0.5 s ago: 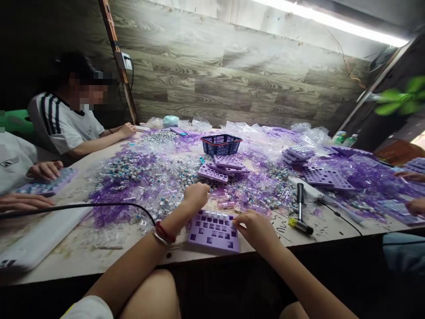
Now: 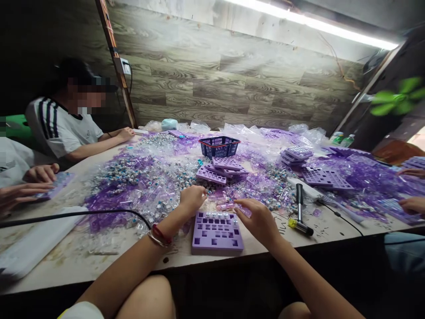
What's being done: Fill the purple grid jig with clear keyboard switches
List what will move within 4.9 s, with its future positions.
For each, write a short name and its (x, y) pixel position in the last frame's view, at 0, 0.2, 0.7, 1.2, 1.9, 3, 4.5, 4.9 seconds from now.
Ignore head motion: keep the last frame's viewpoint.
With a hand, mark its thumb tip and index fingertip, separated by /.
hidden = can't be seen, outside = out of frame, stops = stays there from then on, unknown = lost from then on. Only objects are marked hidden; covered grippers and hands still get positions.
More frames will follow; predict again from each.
left hand: (207, 197)/(208, 196) (228, 209)/(225, 207) (233, 212)/(230, 211) (225, 196)/(222, 197) (215, 205)/(218, 196) (220, 209)/(228, 201) (231, 220)/(229, 220) (231, 222)/(230, 222)
right hand: (237, 208)/(233, 203) (232, 208)/(230, 204) (231, 209)/(229, 211) (232, 215)/(231, 220) (232, 216)/(230, 221) (231, 212)/(227, 210) (235, 219)/(231, 219) (233, 220)/(230, 224)

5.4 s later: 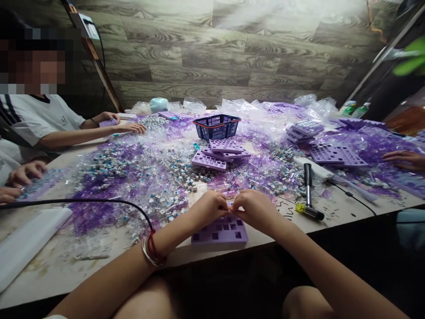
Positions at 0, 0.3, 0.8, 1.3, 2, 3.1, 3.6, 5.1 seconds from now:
left hand: (232, 213)/(227, 219) (230, 214)/(227, 218) (231, 215)/(228, 216) (215, 203)/(221, 192) (229, 206)/(208, 209) (213, 187)/(217, 197) (213, 183)/(215, 193) (220, 190)/(220, 195)
right hand: (235, 210)/(232, 214) (236, 209)/(233, 218) (235, 212)/(231, 216) (230, 204)/(225, 200) (232, 189)/(227, 186) (228, 184)/(226, 185) (230, 202)/(229, 207) (225, 209)/(223, 212)

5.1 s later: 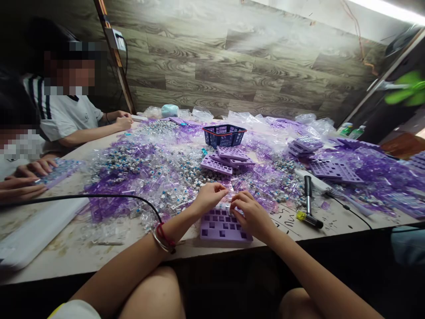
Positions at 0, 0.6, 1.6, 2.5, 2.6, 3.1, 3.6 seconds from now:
left hand: (229, 190)/(228, 195) (230, 190)/(228, 196) (230, 210)/(232, 204) (230, 212)/(230, 210) (231, 212)/(231, 211) (231, 211)/(225, 213) (229, 211)/(227, 216)
right hand: (233, 208)/(231, 211) (232, 209)/(231, 212) (237, 209)/(236, 207) (236, 212)/(233, 215) stops

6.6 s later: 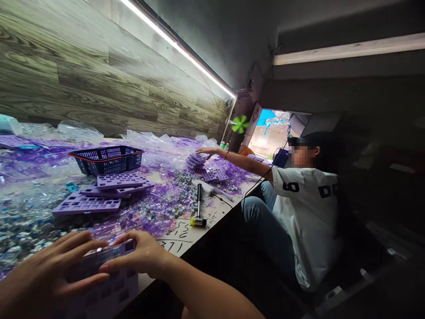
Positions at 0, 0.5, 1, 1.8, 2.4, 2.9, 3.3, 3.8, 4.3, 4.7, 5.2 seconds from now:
purple grid jig: (93, 284) (94, 286) (92, 293) (105, 298) (104, 303) (104, 303) (104, 303) (106, 298) stops
right hand: (91, 282)/(111, 247) (88, 292)/(104, 258) (94, 286)/(106, 254) (113, 267)/(116, 257) (56, 268)/(39, 268) (55, 268)/(49, 270) (96, 271)/(92, 270) (108, 282)/(102, 285) (112, 276)/(108, 279) (113, 270)/(109, 277) (111, 271)/(106, 270)

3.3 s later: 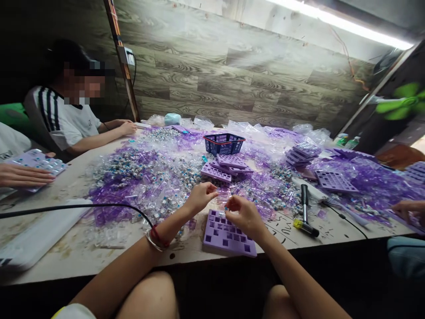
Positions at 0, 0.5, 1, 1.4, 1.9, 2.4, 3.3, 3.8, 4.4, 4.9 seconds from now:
left hand: (218, 194)/(218, 191) (225, 211)/(229, 205) (226, 211)/(230, 208) (228, 211)/(229, 211) (231, 217)/(232, 216) (231, 221)/(232, 217) (228, 219)/(226, 228) (226, 226)/(223, 229) (221, 208)/(222, 208) (223, 215)/(221, 213)
right hand: (228, 212)/(227, 210) (233, 224)/(230, 223) (235, 221)/(233, 222) (234, 218)/(232, 220) (236, 218)/(234, 215) (237, 221)/(234, 219) (236, 222)/(232, 228) (233, 224)/(230, 231) (263, 199)/(262, 200) (258, 198)/(257, 201)

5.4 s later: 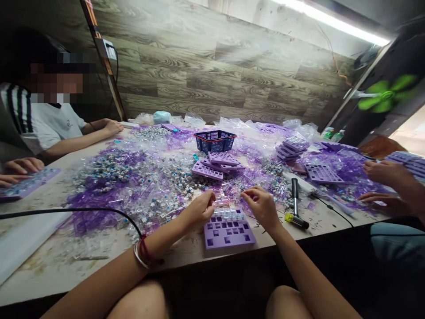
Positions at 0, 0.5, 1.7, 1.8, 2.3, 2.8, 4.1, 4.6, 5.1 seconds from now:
right hand: (242, 193)/(242, 197) (221, 214)/(223, 216) (225, 219)/(217, 218) (224, 219)/(217, 219) (219, 222)/(213, 219) (218, 217)/(215, 220) (222, 212)/(221, 216) (220, 213)/(219, 215) (223, 207)/(220, 208)

